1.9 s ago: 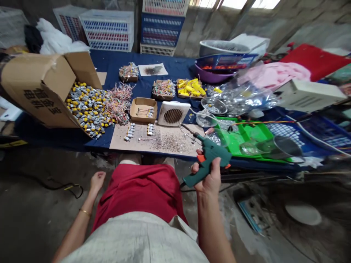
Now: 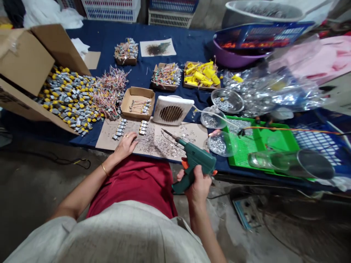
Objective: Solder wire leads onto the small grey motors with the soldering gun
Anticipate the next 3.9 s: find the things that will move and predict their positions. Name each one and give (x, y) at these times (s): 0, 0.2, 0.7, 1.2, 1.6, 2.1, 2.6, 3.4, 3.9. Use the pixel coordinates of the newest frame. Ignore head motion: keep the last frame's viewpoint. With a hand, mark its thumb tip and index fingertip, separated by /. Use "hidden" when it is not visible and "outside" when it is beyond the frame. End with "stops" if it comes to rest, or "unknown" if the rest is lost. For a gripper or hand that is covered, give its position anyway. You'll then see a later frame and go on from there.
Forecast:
green soldering gun: (196, 159) (200, 156) (190, 156) (175, 160) (170, 154) (183, 139) (172, 144) (187, 151) (188, 156)
left hand: (137, 141)/(138, 136) (137, 141)/(138, 134) (133, 140)/(136, 137) (147, 184)/(150, 176) (154, 186)/(148, 181) (167, 169)/(160, 166) (162, 178)/(155, 173) (137, 138)/(138, 139) (140, 136)/(140, 138)
right hand: (196, 162)/(186, 161) (201, 161)/(192, 161) (191, 158)/(183, 161) (179, 162)/(164, 161) (180, 206)/(171, 209) unknown

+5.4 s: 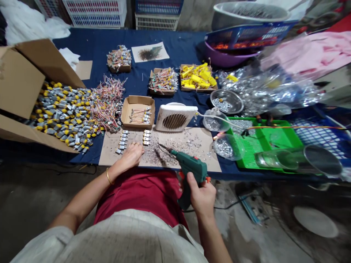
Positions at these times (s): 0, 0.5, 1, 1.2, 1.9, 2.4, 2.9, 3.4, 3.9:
green soldering gun: (191, 167) (200, 169) (233, 198) (231, 200) (222, 193) (220, 192) (225, 193) stops
wire lead with small LED: hidden (140, 148) (178, 162) (180, 165) (179, 166) (180, 167) stops
left hand: (142, 150)/(141, 152) (141, 148)/(142, 150) (175, 164)/(175, 167) stops
right hand: (187, 172)/(184, 179) (199, 174)/(194, 180) (230, 204)/(222, 213) (228, 205)/(223, 218) (219, 199)/(219, 213) (215, 197)/(214, 203) (218, 199)/(215, 194) (223, 200)/(221, 205) (222, 199)/(222, 208)

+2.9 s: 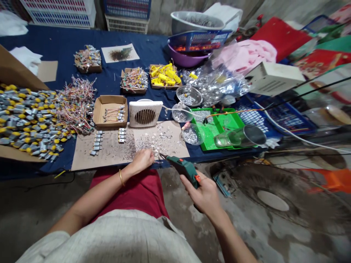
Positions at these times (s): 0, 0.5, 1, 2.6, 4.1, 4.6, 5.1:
green soldering gun: (186, 169) (188, 169) (188, 168) hidden (176, 153) (175, 152) (173, 153)
wire lead with small LED: (155, 155) (155, 154) (155, 154) (149, 152) (150, 147) stops
left hand: (151, 156)/(152, 158) (151, 156)/(152, 158) (151, 156)/(152, 158) (149, 154)/(145, 151) (148, 146)/(148, 150) stops
right hand: (181, 175)/(180, 172) (184, 175)/(185, 181) (184, 175)/(186, 182) unknown

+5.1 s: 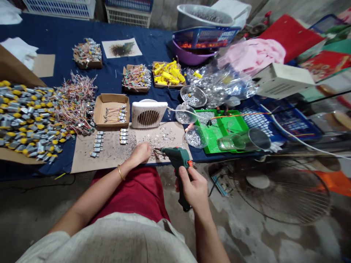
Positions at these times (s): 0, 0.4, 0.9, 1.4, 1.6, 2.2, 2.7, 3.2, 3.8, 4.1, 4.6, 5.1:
green soldering gun: (178, 159) (177, 157) (177, 157) (175, 156) (173, 156) (174, 156) (172, 156) (184, 158) (187, 160) (188, 161) (198, 165) (171, 148)
wire lead with small LED: (152, 150) (153, 149) (152, 149) (153, 150) (153, 149) (153, 149) (153, 149) (153, 148) (153, 148) (152, 148) (137, 149) (120, 151)
left hand: (149, 147)/(149, 150) (149, 147)/(149, 151) (150, 147)/(150, 152) (149, 147)/(149, 151) (149, 147)/(149, 151) (149, 147)/(150, 151) (149, 147)/(150, 152) (150, 148)/(150, 153) (150, 148)/(150, 153) (151, 148)/(150, 153) (139, 147)/(140, 150) (116, 144)/(119, 139)
right hand: (179, 167)/(178, 177) (178, 166)/(179, 177) (178, 165)/(179, 176) (175, 165)/(177, 175) (173, 165)/(172, 172) (175, 165)/(173, 170) (172, 165)/(171, 171) (184, 167)/(182, 175) (188, 169)/(185, 175) (189, 170)/(185, 176) (195, 173)/(193, 178) (172, 152)/(167, 156)

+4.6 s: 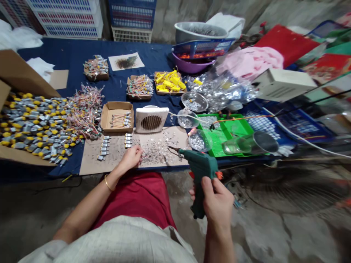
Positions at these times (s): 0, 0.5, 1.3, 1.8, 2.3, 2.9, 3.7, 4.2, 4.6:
green soldering gun: (201, 166) (174, 150) (184, 157) (167, 152) (160, 152) (157, 154) (163, 164) (156, 157) (154, 155)
wire lead with small LED: (141, 152) (125, 154) (125, 154) (132, 155) (140, 159) (141, 162) (132, 151) stops
left hand: (143, 150)/(144, 153) (121, 147)/(124, 143) (126, 146)/(129, 142) (132, 154)/(130, 157) (141, 159)/(140, 160) (142, 162)/(142, 163) (130, 152)/(131, 154) stops
right hand: (198, 172)/(196, 180) (174, 153)/(170, 158) (185, 161)/(178, 164) (169, 155)/(161, 155) (164, 154)/(156, 152) (162, 156)/(153, 153) (161, 170)/(166, 185) (154, 163)/(161, 174) (152, 161)/(160, 172)

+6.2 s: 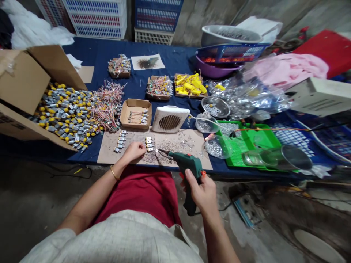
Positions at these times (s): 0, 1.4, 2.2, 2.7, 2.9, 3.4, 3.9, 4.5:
green soldering gun: (188, 165) (174, 166) (168, 171) (177, 167) (178, 166) (181, 166) (196, 174) (204, 168)
wire lead with small LED: (147, 149) (147, 151) (147, 150) (147, 150) (147, 150) (147, 150) (145, 149) (142, 124)
small grey motor: (150, 149) (150, 149) (150, 149) (150, 149) (150, 149) (150, 149) (150, 149) (147, 125)
left hand: (144, 150)/(144, 152) (145, 152)/(145, 154) (144, 152)/(145, 154) (144, 152)/(145, 154) (144, 152)/(144, 154) (144, 152)/(144, 154) (145, 156)/(144, 149) (146, 125)/(142, 127)
right hand: (185, 169)/(184, 180) (172, 171)/(171, 174) (164, 176)/(163, 167) (173, 172)/(173, 177) (174, 172)/(174, 178) (178, 171)/(178, 180) (193, 178)/(190, 188) (205, 167)/(197, 174)

